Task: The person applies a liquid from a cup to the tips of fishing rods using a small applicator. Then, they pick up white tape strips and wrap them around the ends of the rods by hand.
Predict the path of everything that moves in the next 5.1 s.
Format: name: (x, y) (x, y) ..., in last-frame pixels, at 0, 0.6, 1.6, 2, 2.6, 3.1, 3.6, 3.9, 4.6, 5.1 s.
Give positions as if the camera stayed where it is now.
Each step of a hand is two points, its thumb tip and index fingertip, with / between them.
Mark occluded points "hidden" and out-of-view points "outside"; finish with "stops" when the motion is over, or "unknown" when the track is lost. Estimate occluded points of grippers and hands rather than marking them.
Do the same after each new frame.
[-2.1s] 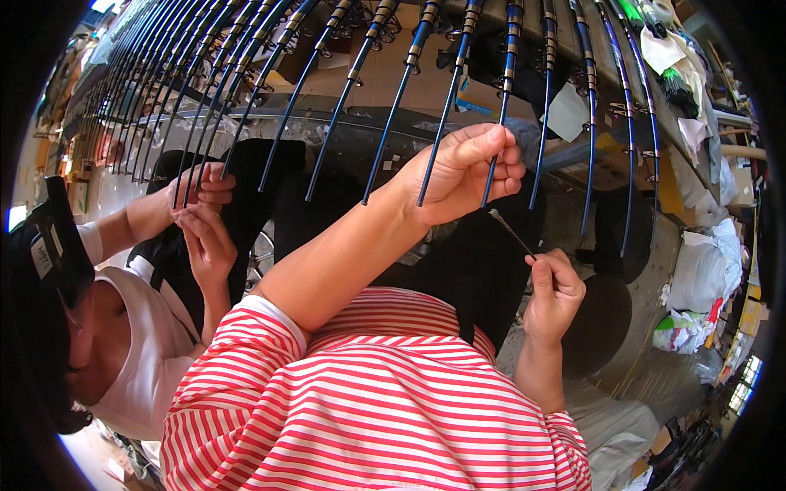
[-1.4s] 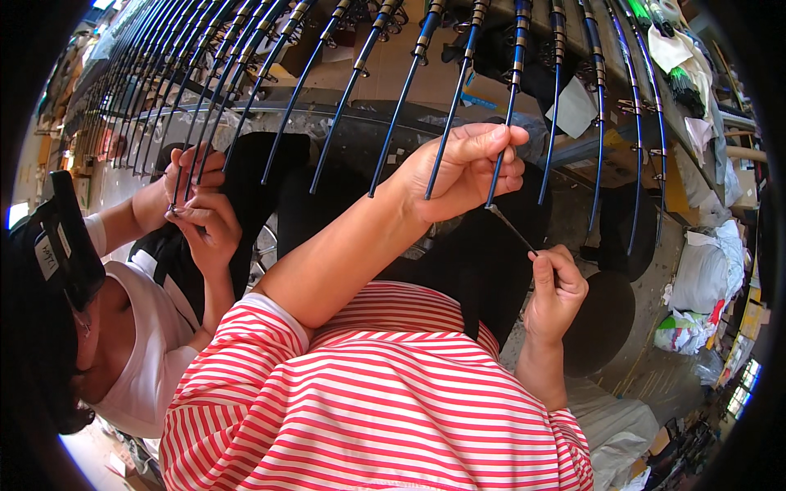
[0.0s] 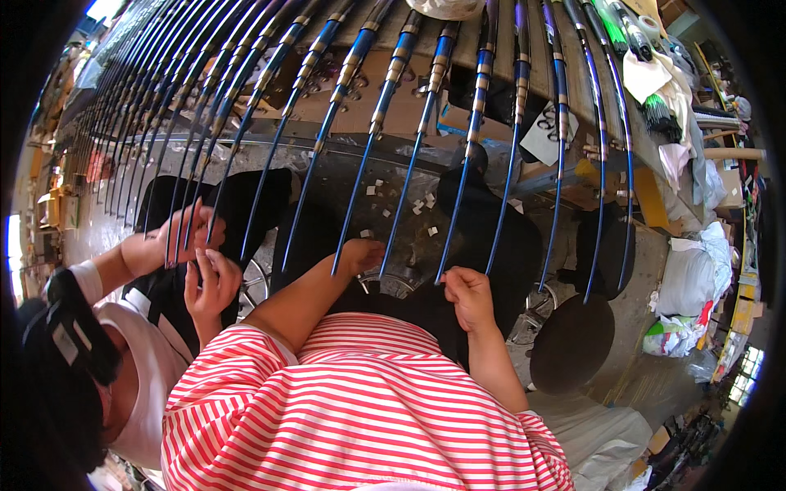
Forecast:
thin metal applicator stick: hidden hidden (493, 321) (537, 307) (498, 296) (505, 292) (508, 288) (502, 280) (498, 281) (496, 280)
left hand: (380, 238)/(385, 242) (406, 262)/(412, 261) (397, 257)/(402, 253) (467, 211)/(481, 213) (490, 182)/(514, 192) (487, 175)/(512, 190) (490, 190)/(513, 197) (494, 200)/(508, 203) (484, 204)/(507, 203) (478, 199)/(511, 195)
right hand: (447, 273)/(440, 279) (461, 285)/(457, 291) (509, 333)/(500, 335) (550, 326)/(534, 324) (518, 306)/(512, 307) (522, 308)/(517, 308) (523, 306)/(519, 306) (518, 301)/(515, 300) stops

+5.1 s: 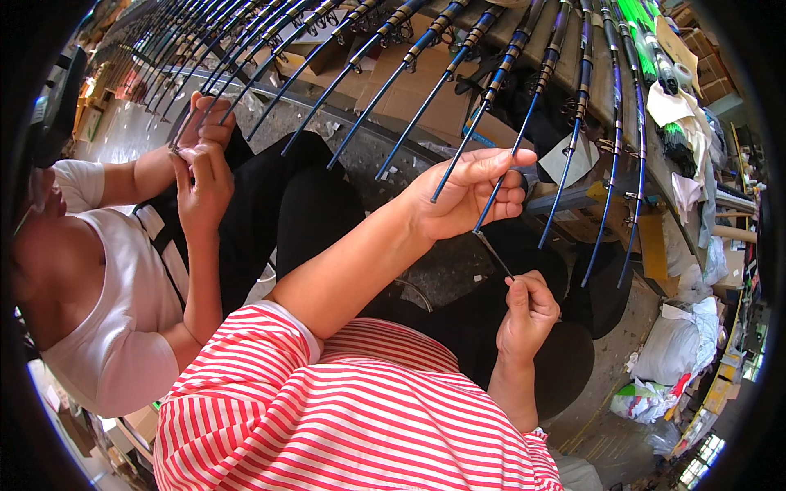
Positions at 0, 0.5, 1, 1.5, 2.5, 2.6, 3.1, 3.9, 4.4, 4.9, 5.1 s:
thin metal applicator stick: (496, 257) (530, 276) (534, 267) (530, 269) (565, 303) (560, 299) (555, 295) (554, 293) (590, 307) (583, 300) (583, 300)
left hand: (499, 151)/(529, 159) (505, 141)/(539, 168) (552, 178)/(562, 190) (541, 177)/(562, 185) (593, 222)/(597, 236) (596, 225)/(594, 236) (589, 223)/(595, 234) (584, 218)/(596, 223) (601, 225)/(610, 231) (617, 237)/(622, 242) (615, 235)/(622, 240)
right hand: (509, 281)/(510, 279) (535, 298)/(534, 296) (544, 289)/(539, 287) (537, 289)/(538, 286) (569, 318)/(570, 315) (565, 316)/(567, 314) (562, 311)/(565, 309) (562, 310)/(567, 307) (596, 321)/(589, 318) (593, 314)/(589, 315) (592, 314)/(590, 314)

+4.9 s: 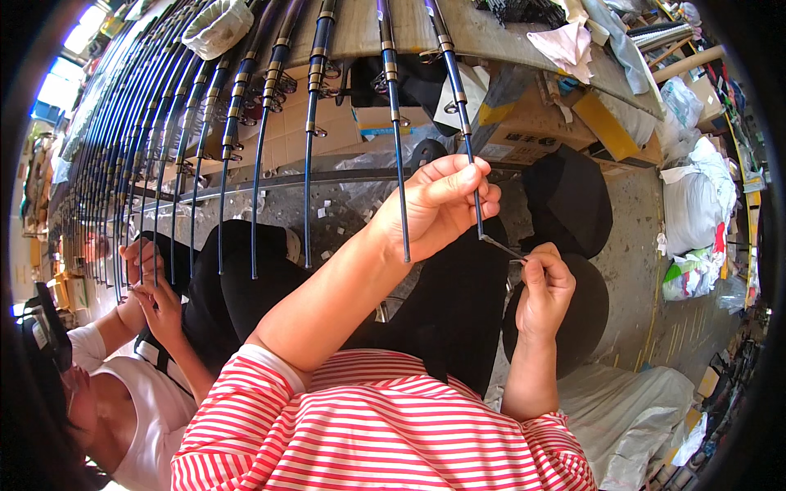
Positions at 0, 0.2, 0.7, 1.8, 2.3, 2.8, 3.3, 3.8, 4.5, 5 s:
thin metal applicator stick: (506, 250) (505, 251) (504, 250) (551, 221) outside (223, 12) (224, 6) (242, 14) outside (663, 377)
small plastic-lined cup: (219, 28) (219, 28) (219, 28) (219, 28) (219, 28) (219, 28) (219, 28) (228, 25) outside (310, 230)
left hand: (468, 167)/(483, 167) (465, 167)/(482, 164) (460, 166)/(486, 162) (438, 215)/(461, 212) (393, 312)/(409, 304) (324, 361)/(347, 346) (216, 40)/(142, 39) (243, 43)/(178, 24) (258, 31)/outside (342, 464)/(117, 138)
right hand: (525, 261)/(525, 262) (525, 261)/(525, 261) (522, 260)/(525, 259) (566, 245)/(559, 246) outside outside (614, 208)/(631, 182) (637, 339)/(643, 325) unknown

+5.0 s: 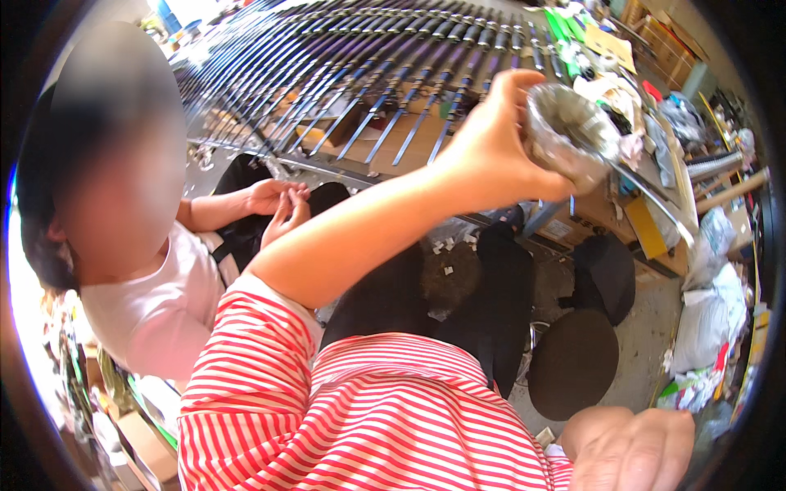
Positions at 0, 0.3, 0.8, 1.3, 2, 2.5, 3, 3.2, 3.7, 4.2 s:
thin metal applicator stick: (648, 195) (646, 262) (479, 374) (381, 403) (301, 411) (243, 400) (195, 380) (184, 376) (180, 367) (139, 314)
small plastic-lined cup: (569, 137) (564, 186) (418, 312) (338, 353) (269, 401) (225, 405) (180, 377) (170, 373) (167, 360) (130, 309)
left hand: (572, 191)/(537, 83) (552, 261)/(529, 125) (419, 371)/(379, 269) (354, 397)/(300, 322) (295, 419)/(236, 402) (242, 410)/(206, 416) (196, 388)/(166, 378) (183, 384)/(158, 372) (176, 371)/(155, 359) (140, 319)/(121, 305)

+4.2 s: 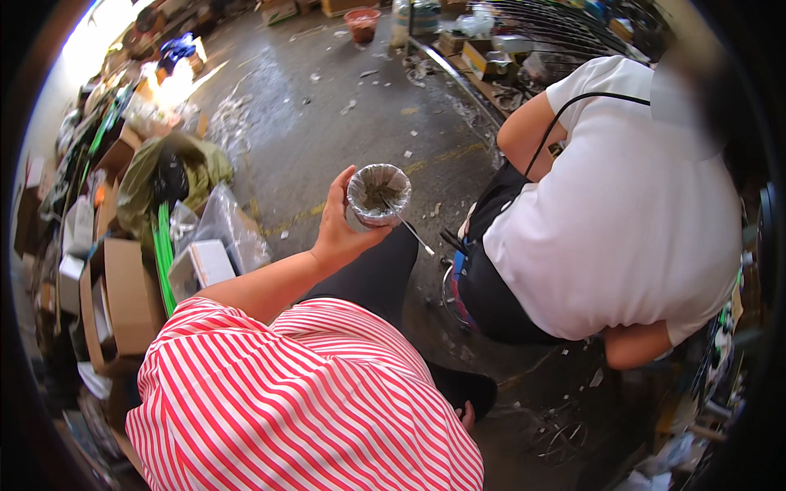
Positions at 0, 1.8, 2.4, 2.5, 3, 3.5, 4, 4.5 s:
thin metal applicator stick: (410, 228) (404, 53) outside outside outside outside outside outside
small plastic-lined cup: (377, 196) (392, 28) outside outside outside outside outside outside
left hand: (387, 227)/(353, 171) (393, 53)/(389, 34) outside outside outside outside outside outside

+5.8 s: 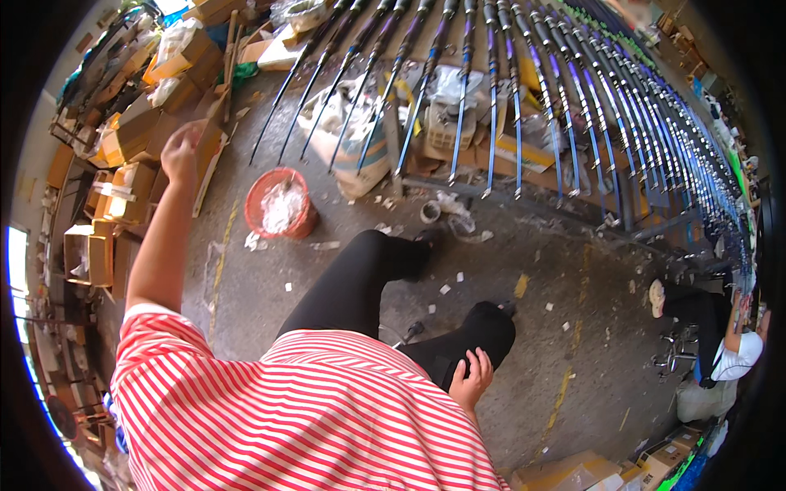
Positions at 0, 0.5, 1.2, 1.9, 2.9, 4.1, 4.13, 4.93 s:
left hand: (187, 133)/(190, 128) (266, 369)/(268, 374) (279, 304)/(283, 308) (234, 333)/(240, 334) (146, 314)/(152, 313) (197, 66)/(193, 71) (206, 55)/(202, 61) outside
right hand: (462, 360)/(469, 352) (433, 359)/(436, 351) (366, 317)/(361, 313) (313, 311)/(312, 310) (246, 259)/(255, 257) (233, 176)/(238, 183) (235, 174)/(239, 181) (295, 95)/(298, 104)

